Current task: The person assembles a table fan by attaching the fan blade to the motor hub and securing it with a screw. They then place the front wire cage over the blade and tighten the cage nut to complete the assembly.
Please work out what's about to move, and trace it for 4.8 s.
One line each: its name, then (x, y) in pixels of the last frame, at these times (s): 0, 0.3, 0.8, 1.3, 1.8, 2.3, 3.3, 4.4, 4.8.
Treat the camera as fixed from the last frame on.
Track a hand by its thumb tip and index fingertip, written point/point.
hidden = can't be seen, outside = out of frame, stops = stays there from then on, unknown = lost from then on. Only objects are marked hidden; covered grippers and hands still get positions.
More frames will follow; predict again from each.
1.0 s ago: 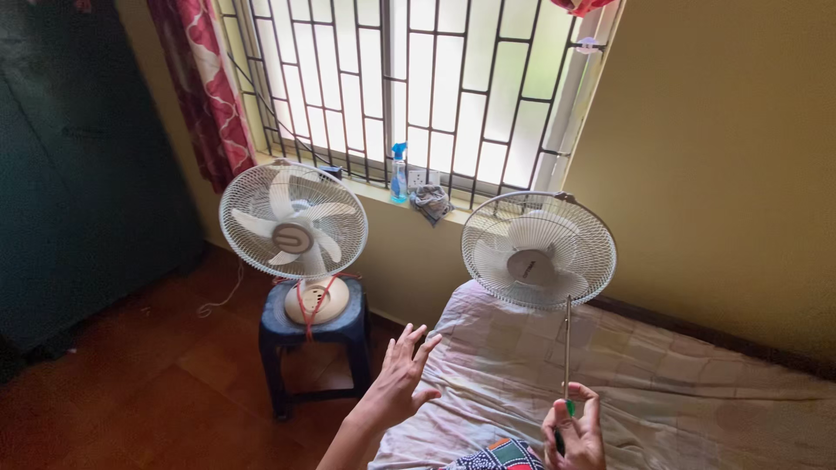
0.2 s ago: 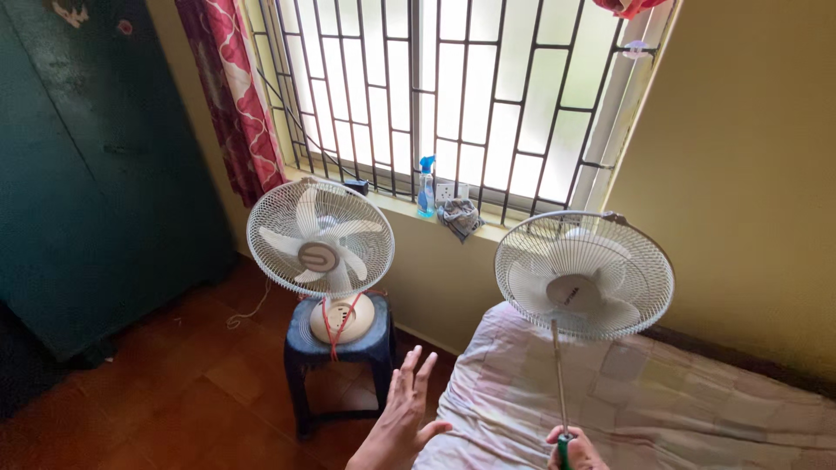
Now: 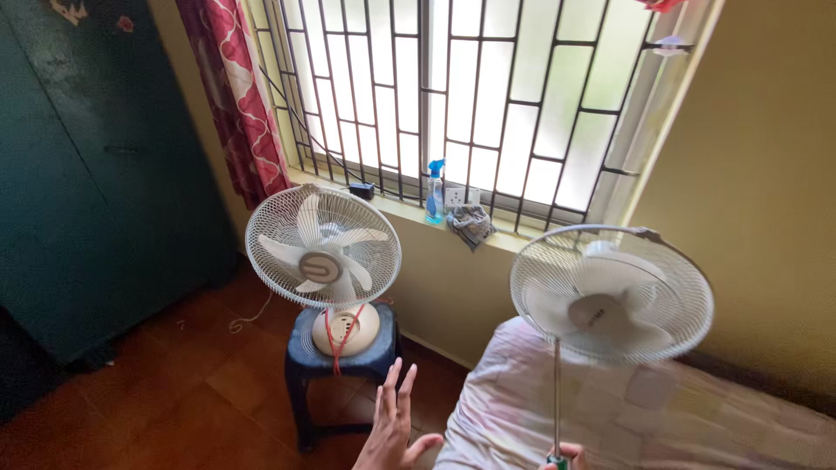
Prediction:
green-handled screwdriver: (556, 424) (457, 356) (391, 298) (368, 238) (384, 265) (421, 269) (367, 200) stops
left hand: (444, 439)/(409, 368) (412, 395)/(372, 344) (334, 250)/(286, 218) (330, 230)/(312, 195) stops
right hand: (545, 435)/(527, 425) (469, 364)/(459, 358) (409, 297)/(406, 289) (379, 257)/(379, 252) (397, 281)/(399, 274) (425, 287)/(426, 279) (376, 204)/(381, 196) (390, 192)/(387, 184) (396, 190)/(395, 191)

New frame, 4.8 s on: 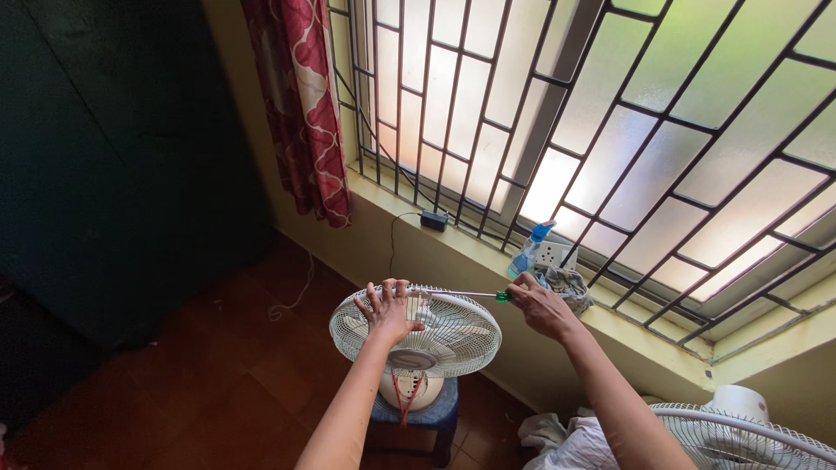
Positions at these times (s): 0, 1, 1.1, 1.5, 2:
green-handled screwdriver: (470, 294) (487, 303) stops
right hand: (514, 300)/(510, 299) (532, 285)/(533, 322) (525, 292)/(526, 313) (527, 295)/(525, 315) (523, 297)/(517, 305)

